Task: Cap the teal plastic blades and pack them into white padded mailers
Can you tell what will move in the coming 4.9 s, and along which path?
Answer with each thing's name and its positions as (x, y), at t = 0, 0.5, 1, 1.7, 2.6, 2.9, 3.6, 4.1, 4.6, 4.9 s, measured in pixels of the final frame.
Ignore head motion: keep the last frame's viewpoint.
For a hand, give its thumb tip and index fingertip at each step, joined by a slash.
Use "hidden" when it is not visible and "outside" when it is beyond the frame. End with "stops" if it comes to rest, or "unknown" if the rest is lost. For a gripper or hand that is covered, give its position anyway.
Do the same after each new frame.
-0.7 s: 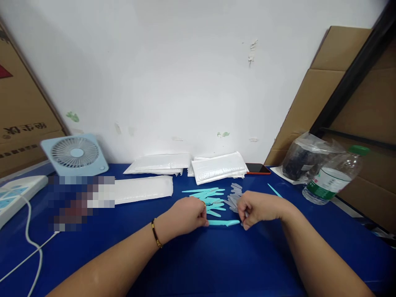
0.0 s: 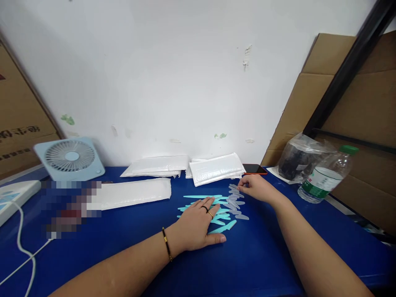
teal plastic blade: hidden hidden hidden (209, 207) (204, 204) (203, 203) (205, 200) (207, 195) (207, 195) hidden
left hand: (225, 241)/(222, 206) (207, 201)/(211, 195) (192, 192)/(192, 196) (192, 190)/(193, 191) (198, 204)/(196, 206) (196, 204)/(193, 205) (196, 200)/(193, 201) (210, 210)/(204, 208) (209, 218)/(206, 218) (203, 200)/(202, 203)
right hand: (239, 188)/(240, 191) (237, 186)/(235, 187) (230, 191)/(228, 193) (222, 192)/(219, 192) (234, 199)/(233, 198) (231, 197)/(229, 197) (226, 200)/(225, 201) (238, 194)/(236, 194) (234, 197)/(230, 197) (231, 196)/(228, 196)

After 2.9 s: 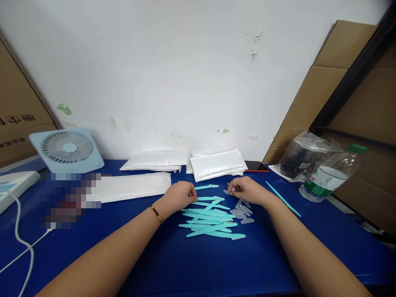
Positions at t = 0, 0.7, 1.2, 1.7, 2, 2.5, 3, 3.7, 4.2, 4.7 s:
teal plastic blade: (203, 199) (206, 196) (208, 191) (208, 191) hidden hidden hidden hidden hidden hidden
teal plastic blade: hidden hidden hidden hidden (208, 208) (208, 208) (208, 207) (209, 186) (210, 186) (203, 189)
left hand: (197, 199)/(194, 200) (196, 195)/(194, 196) (211, 206)/(204, 204) (209, 213)/(206, 213) (204, 196)/(203, 198) (205, 195)/(203, 198) (206, 207)/(203, 207) (206, 191)/(202, 193) (206, 190)/(202, 192) (203, 196)/(203, 184)
right hand: (232, 193)/(229, 194) (226, 196)/(226, 197) (239, 191)/(237, 191) (235, 193)/(231, 193) (232, 192)/(229, 193) (222, 195)/(217, 196) (249, 204)/(247, 202) (231, 172)/(233, 173) (230, 173)/(233, 174) (235, 184)/(235, 185)

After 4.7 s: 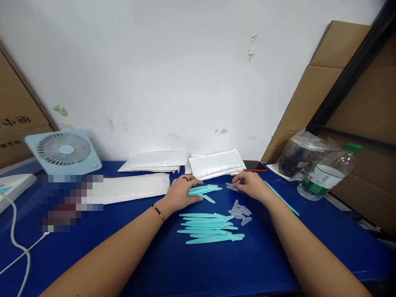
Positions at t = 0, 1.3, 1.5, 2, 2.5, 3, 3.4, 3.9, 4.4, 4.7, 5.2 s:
teal plastic blade: hidden hidden hidden hidden hidden (203, 211) (203, 211) (205, 207) (205, 202) stops
left hand: (202, 196)/(202, 184) (203, 201)/(198, 203) (204, 199)/(200, 200) (197, 190)/(201, 184) (209, 219)/(207, 217) (197, 199)/(197, 203) (200, 197)/(198, 201) (206, 208)/(203, 209) (206, 202)/(206, 204) stops
right hand: (233, 184)/(234, 184) (229, 201)/(226, 198) (221, 201)/(219, 199) (233, 185)/(231, 185) (233, 188)/(230, 188) (228, 195)/(227, 194) (220, 199)/(218, 198) (234, 203)/(234, 202) (228, 200)/(229, 200) (228, 201)/(228, 200) (222, 199)/(222, 199)

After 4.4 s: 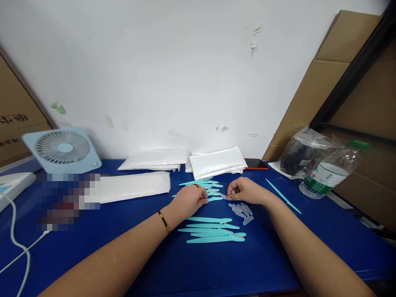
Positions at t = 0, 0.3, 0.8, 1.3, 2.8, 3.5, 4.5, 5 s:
teal plastic blade: hidden hidden hidden (212, 225) (212, 217) (209, 208) hidden hidden
teal plastic blade: hidden hidden hidden (206, 230) (206, 230) (206, 230) (206, 214) (207, 210)
left hand: (207, 201)/(206, 203) (204, 202)/(206, 200) (204, 200)/(206, 200) (210, 214)/(208, 212) (213, 217)/(209, 216) (210, 208)/(206, 208) (205, 215)/(203, 216) (204, 211)/(204, 212)
right hand: (229, 199)/(230, 198) (228, 200)/(229, 198) (223, 198)/(223, 198) (236, 204)/(234, 205) (240, 212)/(238, 211) (229, 210)/(226, 209) (237, 206)/(234, 204) (229, 208)/(225, 211)

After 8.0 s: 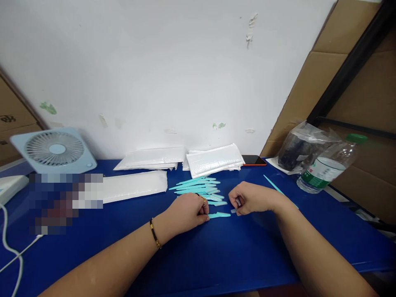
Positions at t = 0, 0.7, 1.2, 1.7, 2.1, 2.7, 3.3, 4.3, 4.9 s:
bunch of teal plastic blades: (200, 189) (200, 189) (204, 193) (213, 199) (210, 202) (211, 200) (220, 197) (242, 223) (310, 239)
teal plastic blade: (208, 216) (208, 214) (207, 206) hidden hidden hidden hidden hidden hidden
clear plastic blade cap: (235, 211) (227, 212) hidden hidden hidden hidden hidden hidden hidden
left hand: (208, 219)/(206, 218) (207, 217)/(206, 216) (205, 210)/(196, 181) (205, 206)/(205, 197) (204, 208)/(206, 192) (204, 208)/(203, 182) (218, 199)/(215, 194) (247, 233)/(230, 232) (136, 199)/(149, 178)
right hand: (240, 214)/(239, 211) (230, 216)/(229, 215) (226, 215)/(216, 176) (222, 212)/(212, 188) (215, 204)/(214, 196) (222, 213)/(211, 186) (220, 198)/(213, 179) (220, 204)/(217, 201) (279, 191)/(281, 187)

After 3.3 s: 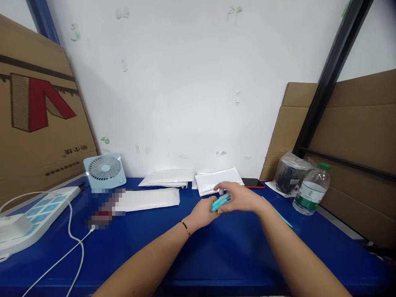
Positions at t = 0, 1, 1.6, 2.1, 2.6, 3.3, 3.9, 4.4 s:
white padded mailer: (147, 199) (147, 199) (147, 199) (147, 196) (191, 211) (202, 214) (207, 214) (212, 207)
bunch of teal plastic blades: (220, 203) (228, 207) (264, 218) (257, 220) (238, 213) (269, 198) (251, 196) (245, 188)
left hand: (220, 210)/(218, 207) (238, 228)/(227, 228) (158, 207)/(168, 192) (156, 199)/(166, 190) (197, 201)/(203, 186) (203, 222)/(211, 205) (211, 226)/(218, 200) (214, 218)/(217, 189)
right hand: (221, 207)/(216, 193) (218, 204)/(217, 204) (259, 200)/(259, 197) (249, 203)/(246, 206) (226, 206)/(228, 207) (267, 183)/(262, 191) (249, 183)/(243, 189) (232, 179)/(228, 183)

